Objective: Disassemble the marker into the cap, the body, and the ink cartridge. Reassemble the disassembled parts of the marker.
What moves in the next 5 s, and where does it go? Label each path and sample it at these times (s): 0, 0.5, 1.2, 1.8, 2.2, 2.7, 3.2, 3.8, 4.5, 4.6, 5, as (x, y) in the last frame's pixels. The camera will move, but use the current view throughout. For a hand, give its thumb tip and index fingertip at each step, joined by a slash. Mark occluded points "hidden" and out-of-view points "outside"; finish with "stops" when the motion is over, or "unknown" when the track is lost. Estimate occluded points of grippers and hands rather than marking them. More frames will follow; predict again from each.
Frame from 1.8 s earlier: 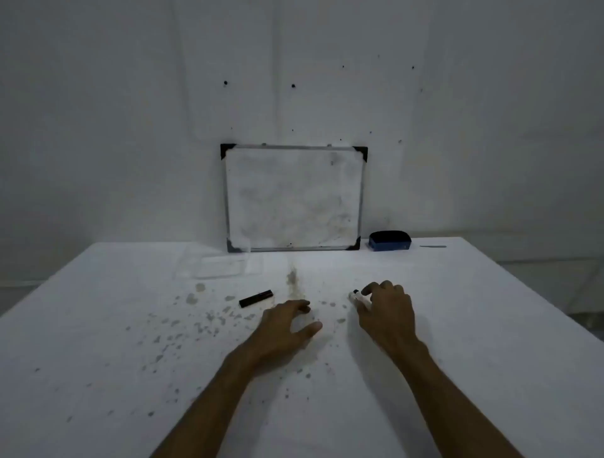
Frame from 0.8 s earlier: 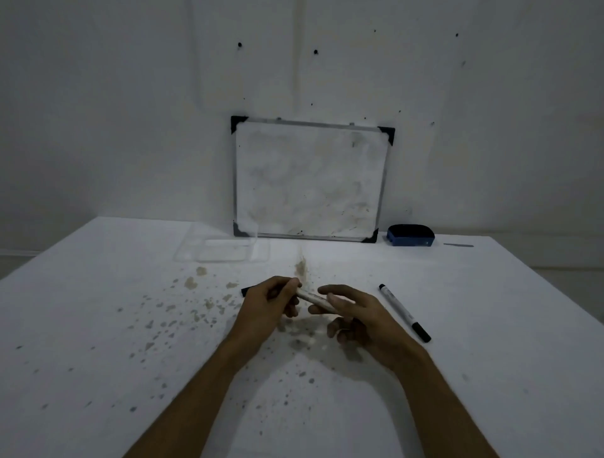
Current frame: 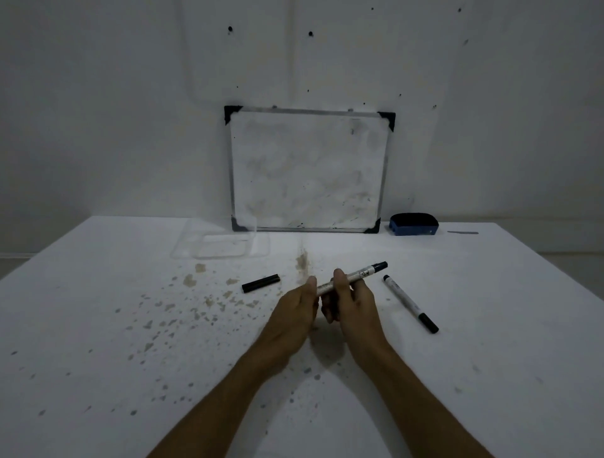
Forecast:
white marker with red print and black cap: (351, 278) (349, 283) (382, 287) (365, 282) (347, 273) (332, 285) (381, 271) (340, 299) hidden hidden hidden
small white marker end plug: hidden hidden (286, 280) (313, 301) hidden hidden hidden (313, 301) stops
black ink cartridge: hidden hidden hidden hidden hidden (294, 315) (317, 306) (284, 286) (206, 227) (215, 222) (233, 235)
left hand: (310, 273)/(323, 311) (313, 285)/(314, 300) (272, 269)/(286, 297) (313, 291)/(308, 278) (296, 281)/(331, 283) (299, 284)/(330, 285) (321, 299)/(333, 299) (287, 285)/(289, 279) (207, 226)/(209, 226) (213, 223)/(214, 221) (231, 239)/(232, 235)
right hand: (337, 271)/(327, 292) (328, 274)/(319, 296) (368, 274)/(350, 285) (353, 270)/(342, 283) (305, 289)/(305, 288) (305, 294)/(308, 300) (362, 263)/(348, 281) (341, 299)/(349, 300) (276, 253)/(284, 246) (275, 257)/(284, 246) (276, 260)/(284, 243)

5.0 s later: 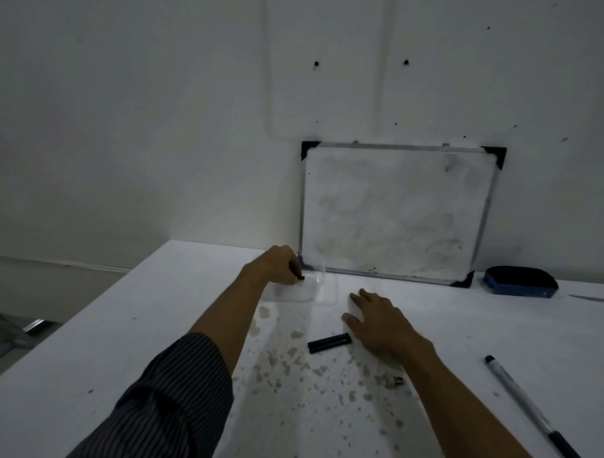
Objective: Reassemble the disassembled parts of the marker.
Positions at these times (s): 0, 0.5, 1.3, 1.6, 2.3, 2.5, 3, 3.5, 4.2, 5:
white marker with red print and black cap: hidden hidden (438, 397) (443, 403) (383, 360) (367, 368) (371, 382) (375, 380) (344, 350) (379, 384)
small white marker end plug: (396, 382) (396, 382) (396, 382) (396, 382) (396, 382) (396, 382) (396, 382) (396, 382) (394, 380) (410, 359)
black ink cartridge: (298, 276) (281, 295) stops
black ink cartridge: (329, 340) (331, 344) (449, 361) (487, 372) (460, 358) (427, 351) (425, 349) (418, 361) hidden hidden
left hand: (296, 280)/(297, 274) (324, 322)/(322, 314) (385, 384)/(387, 363) (443, 399)/(457, 376) (391, 354)/(387, 342) (363, 353)/(376, 370) (384, 373)/(388, 352) (382, 370)/(390, 355) (348, 338)/(358, 345) (391, 385)/(396, 361)
right hand: (345, 313)/(354, 290) (342, 333)/(339, 328) (456, 372)/(452, 365) (491, 384)/(485, 375) (457, 370)/(458, 365) (439, 341)/(432, 332) (429, 338)/(417, 338) (422, 342)/(422, 328) (386, 381)/(382, 365) (417, 351)/(405, 348)

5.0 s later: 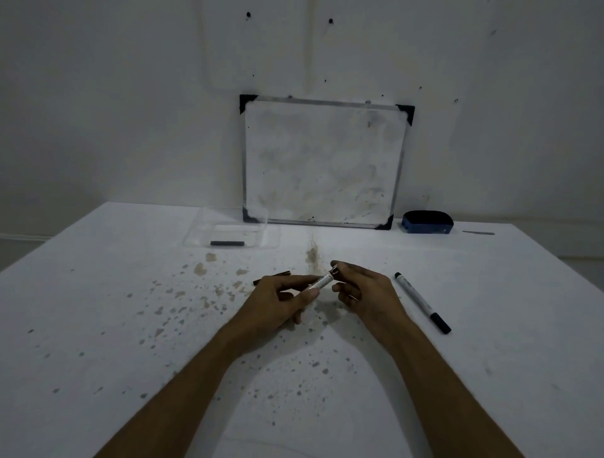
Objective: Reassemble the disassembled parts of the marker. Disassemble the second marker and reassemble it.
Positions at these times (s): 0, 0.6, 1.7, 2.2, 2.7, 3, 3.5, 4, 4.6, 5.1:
white marker with red print and black cap: (308, 291) (301, 289) (290, 289) (291, 243) (281, 242) stops
white marker with gray print and black cap: (422, 302) (422, 302) (422, 302) (422, 302) (422, 302) (422, 302) (413, 296) (347, 300) (352, 308) (339, 310)
small black marker end plug: (397, 275) (397, 275) (397, 275) (397, 275) (397, 275) (397, 275) (386, 275) (343, 255) hidden hidden
left hand: (317, 290)/(322, 274) (305, 279)/(318, 294) (285, 260)/(290, 264) (244, 284)/(238, 272) (242, 280)/(239, 268) (298, 293)/(299, 281) (343, 317)/(344, 297) (338, 288)/(348, 289) (341, 304)/(341, 302) (332, 291)/(325, 315)
right hand: (339, 265)/(330, 265) (332, 268)/(323, 267) (293, 292)/(290, 295) (288, 243)/(294, 251) (282, 243)/(290, 257) (336, 275)/(338, 269) (403, 289)/(410, 290) (346, 280)/(338, 279) (371, 270)/(370, 314) (354, 275)/(349, 312)

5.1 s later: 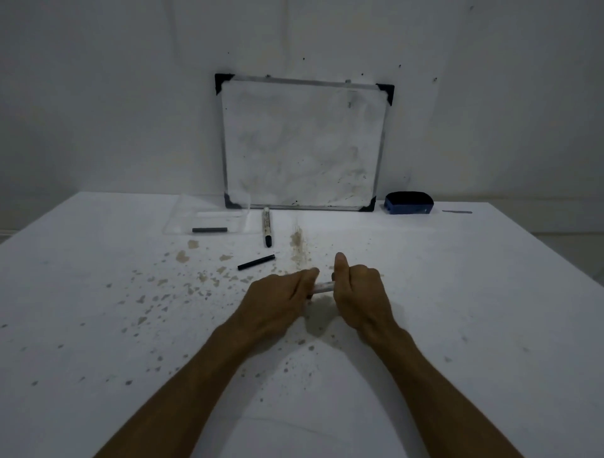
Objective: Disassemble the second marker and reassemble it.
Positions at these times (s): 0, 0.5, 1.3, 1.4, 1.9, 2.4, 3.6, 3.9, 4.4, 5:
white marker with gray print and black cap: (322, 288) (325, 297) (287, 270) (290, 263) (301, 271) (275, 245) (280, 249) (256, 240) (249, 226) (294, 286)
black ink cartridge: hidden hidden hidden hidden hidden hidden (324, 261) (302, 250) (313, 237) (311, 246)
small black marker end plug: hidden hidden hidden (345, 266) hidden hidden hidden hidden (321, 278) (321, 278)
left hand: (315, 271)/(310, 295) (324, 275)/(317, 308) (285, 259)/(289, 279) (291, 257)/(297, 270) (304, 266)/(307, 261) (287, 238)/(292, 242) (293, 244)/(300, 252) (264, 230)/(278, 245) (253, 225)/(263, 257) (304, 283)/(298, 265)
right hand: (337, 255)/(333, 291) (335, 266)/(336, 291) (358, 249)/(357, 283) (350, 256)/(346, 274) (331, 262)/(332, 248) (314, 243)/(304, 245) (325, 240)/(305, 247) (311, 250)/(301, 253) (328, 245)/(323, 239) (321, 252)/(324, 243)

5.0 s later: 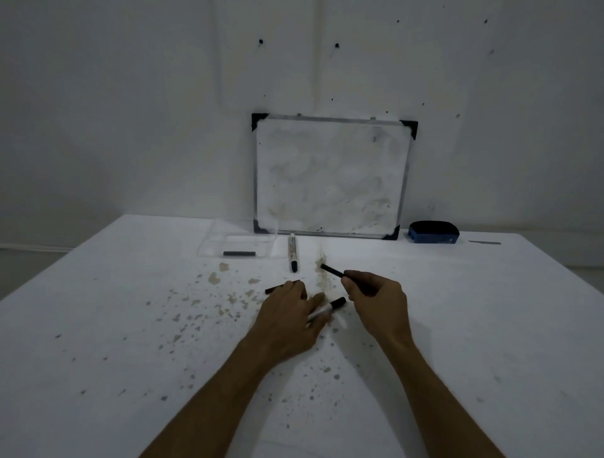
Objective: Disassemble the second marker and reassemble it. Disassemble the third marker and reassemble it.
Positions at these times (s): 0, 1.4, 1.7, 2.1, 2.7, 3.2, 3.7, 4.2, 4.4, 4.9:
white marker with gray print and black cap: (319, 312) (316, 317) (316, 317) (308, 313) (298, 288) (225, 289) (272, 280) (296, 285) stops
black ink cartridge: (279, 287) (279, 287) (279, 287) (279, 287) (279, 287) (279, 287) (307, 268) (337, 267) (335, 269) (320, 270)
black ink cartridge: (337, 274) (241, 242) stops
left hand: (329, 310)/(323, 291) (226, 273)/(200, 266) (252, 286)/(239, 282) (267, 298)/(248, 286) (287, 281)/(300, 285) (232, 263)/(244, 266) (277, 269)/(284, 264) (302, 283)/(301, 270) (306, 287)/(304, 273) (300, 280)/(304, 271)
right hand: (346, 279)/(349, 271) (246, 237)/(253, 232) (280, 245)/(279, 250) (303, 315)/(301, 309) (297, 290)/(301, 286) (294, 288)/(295, 276) (320, 272)/(321, 267) (351, 261)/(353, 259) (351, 262)/(353, 259) (325, 269)/(323, 259)

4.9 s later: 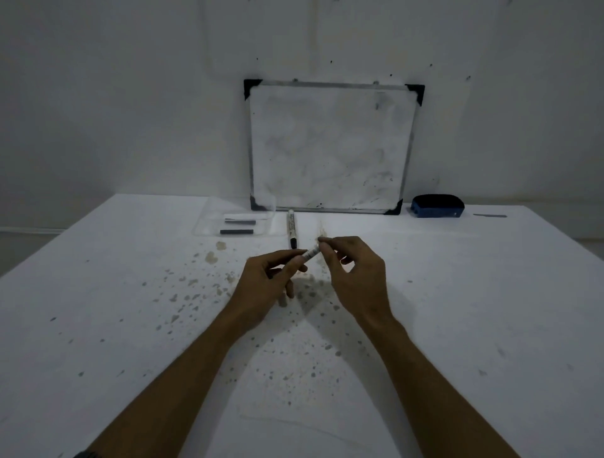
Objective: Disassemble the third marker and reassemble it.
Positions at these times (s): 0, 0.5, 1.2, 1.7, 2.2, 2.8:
white marker with gray print and black cap: (295, 264) (296, 268) (301, 266) (298, 268) (299, 250) (294, 269)
small black marker end plug: (359, 284) (364, 284) (328, 251) (325, 251) (311, 230) (285, 230)
left hand: (299, 258)/(304, 248) (301, 258)/(309, 253) (303, 262)/(308, 253) (301, 261)/(307, 257) (294, 248)/(305, 253) (291, 246)/(299, 249)
right hand: (326, 245)/(323, 236) (361, 295)/(357, 282) (336, 250)/(325, 250) (331, 250)/(327, 241) (317, 246)/(322, 235) (293, 270)/(293, 270)

